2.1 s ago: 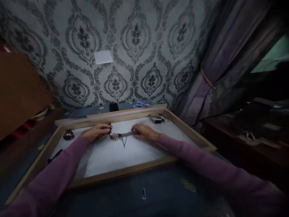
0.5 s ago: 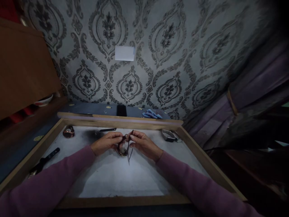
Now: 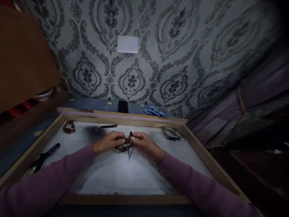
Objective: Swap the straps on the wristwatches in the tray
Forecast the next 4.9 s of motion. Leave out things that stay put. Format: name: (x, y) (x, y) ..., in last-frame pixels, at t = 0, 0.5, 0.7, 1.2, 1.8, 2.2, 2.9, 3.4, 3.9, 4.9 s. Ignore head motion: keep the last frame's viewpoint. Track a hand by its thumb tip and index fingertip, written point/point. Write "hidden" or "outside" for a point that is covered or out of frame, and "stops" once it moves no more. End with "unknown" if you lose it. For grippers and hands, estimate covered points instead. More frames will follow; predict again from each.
rose-gold watch with brown strap: (122, 146) (122, 145) (123, 145) (123, 144) (125, 147) (125, 148) (126, 147) (129, 146) (126, 144) (125, 142)
right hand: (131, 138)/(129, 140) (132, 136)/(128, 138) (132, 135)/(129, 140) (131, 139)/(128, 137) (133, 146)/(127, 143) (132, 147)/(129, 144) (130, 149)/(130, 145) (127, 151)/(130, 145) (128, 147)/(132, 143) (130, 142)/(130, 139)

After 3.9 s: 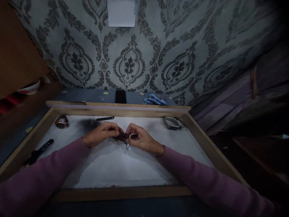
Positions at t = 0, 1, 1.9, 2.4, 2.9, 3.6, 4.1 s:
left hand: (121, 134)/(118, 136) (123, 133)/(121, 135) (122, 136)/(127, 132) (120, 133)/(129, 129) (120, 133)/(129, 128) (120, 133)/(130, 132) (125, 130)/(123, 136)
right hand: (124, 141)/(128, 136) (126, 137)/(126, 132) (129, 130)/(127, 127) (130, 130)/(127, 126) (130, 129)/(126, 125) (128, 132)/(121, 125) (124, 137)/(119, 131)

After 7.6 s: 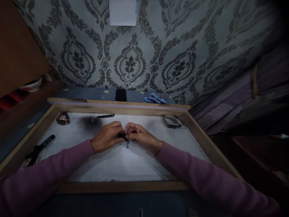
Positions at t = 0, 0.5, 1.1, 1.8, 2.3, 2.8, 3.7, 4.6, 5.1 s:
rose-gold watch with brown strap: (123, 136) (124, 135) (123, 133) (121, 124) (123, 125) (124, 123) (156, 120) (161, 119) (159, 121)
left hand: (125, 137)/(123, 137) (125, 136)/(124, 136) (123, 129)/(124, 128) (121, 124)/(119, 124) (125, 126)/(122, 118) (126, 131)/(123, 130) (162, 124)/(160, 120) (167, 125)/(166, 121) (157, 124)/(155, 124)
right hand: (126, 137)/(127, 133) (125, 130)/(128, 130) (128, 127)/(127, 128) (129, 122)/(127, 120) (127, 127)/(129, 123) (130, 127)/(131, 124) (135, 151)/(134, 151) (135, 152)/(136, 152) (136, 150)/(134, 149)

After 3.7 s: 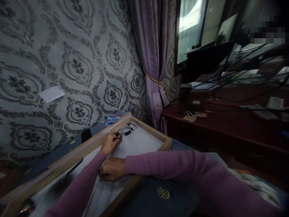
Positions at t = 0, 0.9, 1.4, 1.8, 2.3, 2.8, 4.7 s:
left hand: (120, 139)/(118, 137) (120, 138)/(119, 136) (106, 145)/(107, 145) (92, 173)/(94, 177) (93, 175)/(95, 177) (77, 174)/(79, 170) unknown
right hand: (103, 179)/(103, 179) (102, 180)/(105, 180) (101, 178)/(102, 178) (104, 169)/(104, 172) (100, 166)/(105, 170) (98, 166)/(104, 171) (96, 169)/(104, 172)

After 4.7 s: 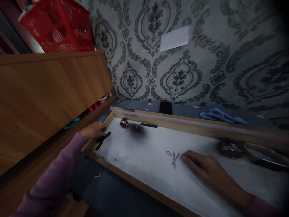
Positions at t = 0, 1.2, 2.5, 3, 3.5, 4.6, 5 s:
gold watch case: (96, 146) (96, 146) (96, 146) (103, 146) (109, 137) hidden hidden
black strap piece with gold buckle: (100, 145) (108, 138) (107, 132) stops

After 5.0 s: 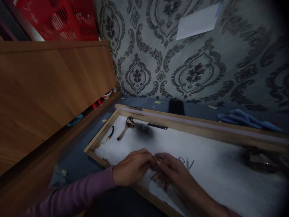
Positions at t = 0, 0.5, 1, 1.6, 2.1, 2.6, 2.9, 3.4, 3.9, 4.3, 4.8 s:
gold watch case: hidden (156, 158) (154, 161) (159, 164) (165, 162) (171, 170) (177, 161) (185, 154) (187, 153) (184, 153) (184, 155)
long black strap piece: (122, 133) (122, 133) (122, 133) (122, 133) (122, 133) (124, 138) (152, 140) (164, 143) (167, 150) (168, 153) (168, 154)
left hand: (148, 165)/(157, 171) (149, 158)/(148, 152) (157, 165)/(152, 160) (140, 149)/(145, 146) (114, 134)/(123, 136) (125, 137)/(126, 140) (155, 143)/(153, 143) (173, 140)/(168, 142) (178, 147)/(171, 150) (180, 150)/(174, 154) (178, 151)/(173, 156)
right hand: (153, 159)/(155, 158) (156, 159)/(158, 155) (156, 163)/(157, 160) (161, 165)/(162, 159) (165, 162)/(163, 159) (171, 166)/(169, 165) (181, 162)/(177, 157) (191, 153)/(184, 149) (191, 152)/(186, 148) (188, 153)/(184, 149) (186, 153)/(185, 150)

